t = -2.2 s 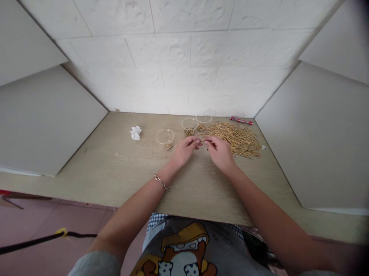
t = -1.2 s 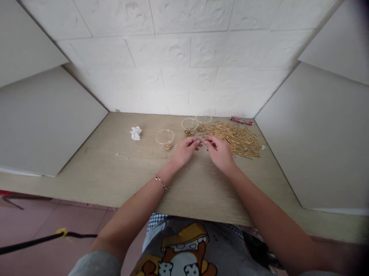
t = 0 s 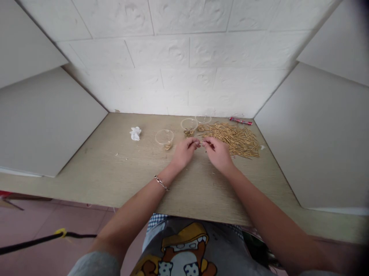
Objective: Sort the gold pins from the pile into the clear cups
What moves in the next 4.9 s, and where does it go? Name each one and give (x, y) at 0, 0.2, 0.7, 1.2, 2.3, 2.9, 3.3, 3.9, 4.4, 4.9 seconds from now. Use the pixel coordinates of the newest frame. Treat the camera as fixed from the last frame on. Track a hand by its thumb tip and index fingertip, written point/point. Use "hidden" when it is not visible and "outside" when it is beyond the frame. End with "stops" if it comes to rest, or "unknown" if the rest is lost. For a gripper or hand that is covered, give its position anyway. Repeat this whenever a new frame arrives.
right hand: (204, 143)/(200, 143) (204, 144)/(200, 144) (204, 143)/(200, 144) (204, 144)/(200, 144) (204, 144)/(200, 145) (204, 144)/(200, 145) (204, 143)/(200, 143) (203, 143)/(200, 144) (204, 142)/(206, 149) (203, 141)/(207, 148)

